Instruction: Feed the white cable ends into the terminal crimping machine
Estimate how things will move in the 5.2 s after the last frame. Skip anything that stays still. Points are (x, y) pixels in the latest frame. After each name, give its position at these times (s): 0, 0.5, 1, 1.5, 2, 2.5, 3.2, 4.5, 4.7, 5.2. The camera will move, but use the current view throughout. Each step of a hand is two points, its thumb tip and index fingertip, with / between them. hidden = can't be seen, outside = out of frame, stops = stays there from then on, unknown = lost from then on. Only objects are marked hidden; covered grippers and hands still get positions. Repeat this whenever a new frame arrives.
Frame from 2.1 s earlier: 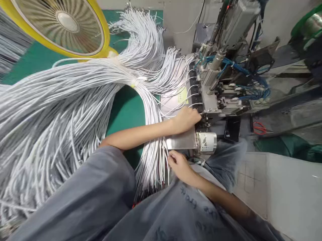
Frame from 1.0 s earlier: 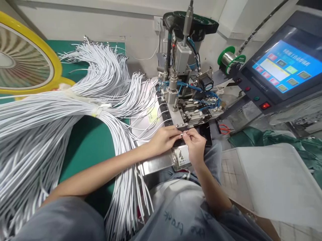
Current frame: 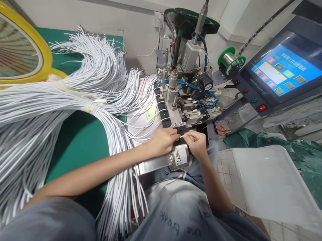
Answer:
white cable: (181, 137) (180, 136) (179, 137) (179, 137) (175, 138) (148, 135) (154, 128) stops
white cable: hidden hidden hidden hidden hidden (143, 166) (183, 143) (184, 136) (183, 137) (181, 136)
left hand: (175, 138)/(177, 139) (172, 140)/(177, 137) (171, 140)/(178, 137) (171, 140)/(177, 138) (165, 140)/(165, 144) (162, 135)/(164, 136) (179, 141)/(180, 144) (177, 136)/(180, 137) (178, 136)/(181, 138) (171, 139)/(175, 137)
right hand: (184, 135)/(187, 144) (185, 136)/(183, 136) (182, 135)/(182, 137) (182, 134)/(182, 136) (188, 134)/(187, 138) (150, 166)/(148, 165) (187, 140)/(187, 136) (186, 136)/(186, 145) (186, 134)/(187, 144) (185, 136)/(183, 137)

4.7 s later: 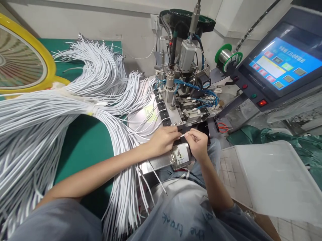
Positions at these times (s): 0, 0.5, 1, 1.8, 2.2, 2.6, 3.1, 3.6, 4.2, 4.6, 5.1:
white cable: (183, 135) (181, 135) (180, 134) (179, 133) (177, 136) (165, 135) (155, 133) stops
white cable: (156, 174) (156, 174) (156, 174) (156, 174) (156, 174) (156, 174) (150, 164) (184, 142) (178, 140) (166, 145) (169, 141)
left hand: (178, 135)/(181, 137) (171, 138)/(176, 136) (172, 139)/(178, 137) (172, 139)/(178, 136) (171, 140)/(171, 141) (162, 134)/(164, 137) (157, 131)/(159, 134) (185, 144)/(185, 141) (173, 131)/(170, 135) (139, 123)/(141, 119) (155, 112)/(154, 115)
right hand: (186, 133)/(187, 142) (185, 135)/(183, 136) (182, 134)/(183, 137) (181, 134)/(181, 135) (180, 134)/(183, 138) (190, 136)/(188, 139) (155, 173)/(159, 182) (185, 144)/(186, 144) (190, 137)/(187, 137) stops

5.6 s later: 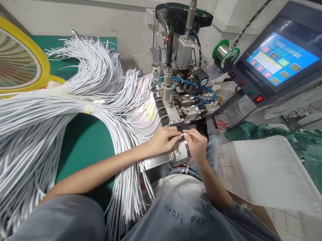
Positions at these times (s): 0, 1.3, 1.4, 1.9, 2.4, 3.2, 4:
white cable: (182, 135) (180, 132) (179, 132) (179, 133) (178, 133) (163, 132) (154, 127)
left hand: (181, 136)/(183, 140) (173, 135)/(175, 137) (173, 135)/(175, 136) (170, 136)/(178, 133) (171, 136)/(177, 133) (161, 132)/(163, 134) (184, 144)/(185, 146)
right hand: (185, 134)/(180, 133) (185, 131)/(182, 134) (184, 131)/(182, 133) (181, 131)/(181, 133) (179, 131)/(181, 134) (179, 147)/(178, 152) (167, 156)/(164, 158)

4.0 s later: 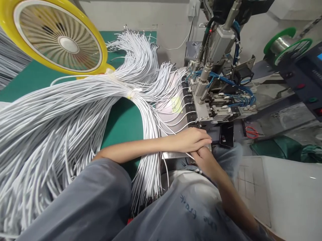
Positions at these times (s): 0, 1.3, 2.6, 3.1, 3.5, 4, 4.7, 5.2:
white cable: (190, 156) (214, 133) (207, 128) (207, 128) (206, 128) (203, 130) (185, 118) (185, 118)
white cable: (167, 169) (167, 169) (167, 169) (167, 169) (167, 169) (167, 169) (188, 155) (213, 132)
left hand: (211, 142)/(210, 144) (204, 133)/(209, 138) (196, 131)/(199, 131) (194, 131)/(202, 130) (195, 131)/(202, 130) (190, 131)/(189, 134) (200, 137)/(200, 138) (204, 131)/(207, 134)
right hand: (190, 149)/(186, 150) (212, 134)/(210, 139) (208, 129)/(206, 131) (206, 129)/(205, 131) (206, 128)/(205, 130) (204, 127)/(206, 132) (190, 157)/(187, 157) (215, 133)/(212, 132)

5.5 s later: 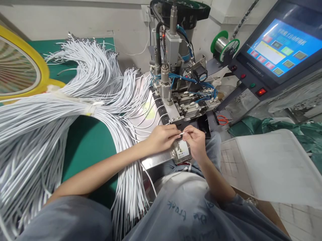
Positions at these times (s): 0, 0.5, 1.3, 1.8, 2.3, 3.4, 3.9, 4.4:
white cable: (182, 134) (181, 132) (182, 132) (181, 131) (179, 130) (177, 130) (162, 130) (151, 129)
white cable: (150, 179) (150, 179) (150, 179) (150, 179) (150, 179) (150, 179) (150, 179) (175, 154)
left hand: (179, 134)/(181, 136) (179, 134)/(181, 135) (180, 133)/(179, 136) (179, 137)/(180, 136) (169, 135)/(177, 130) (172, 135)/(176, 132) (162, 130)/(163, 133) (181, 142)/(177, 143)
right hand: (183, 133)/(183, 135) (183, 130)/(180, 134) (184, 130)/(186, 138) (184, 130)/(184, 137) (181, 130)/(181, 132) (179, 129)/(182, 133) (180, 150)/(178, 154) (172, 155)/(175, 162)

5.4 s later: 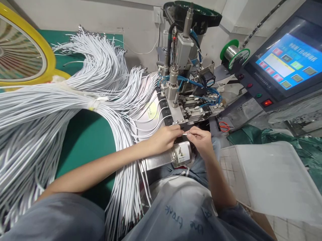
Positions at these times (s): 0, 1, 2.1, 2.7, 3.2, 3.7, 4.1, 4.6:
white cable: (185, 133) (184, 135) (182, 134) (181, 133) (181, 132) (177, 136) (162, 134) (154, 138)
white cable: hidden hidden hidden hidden hidden hidden (146, 179) (187, 141)
left hand: (175, 136)/(183, 137) (182, 137)/(181, 142) (173, 137)/(177, 135) (173, 137)/(180, 135) (173, 137)/(179, 135) (166, 137)/(166, 141) (162, 131)/(164, 133) (186, 143)/(190, 140)

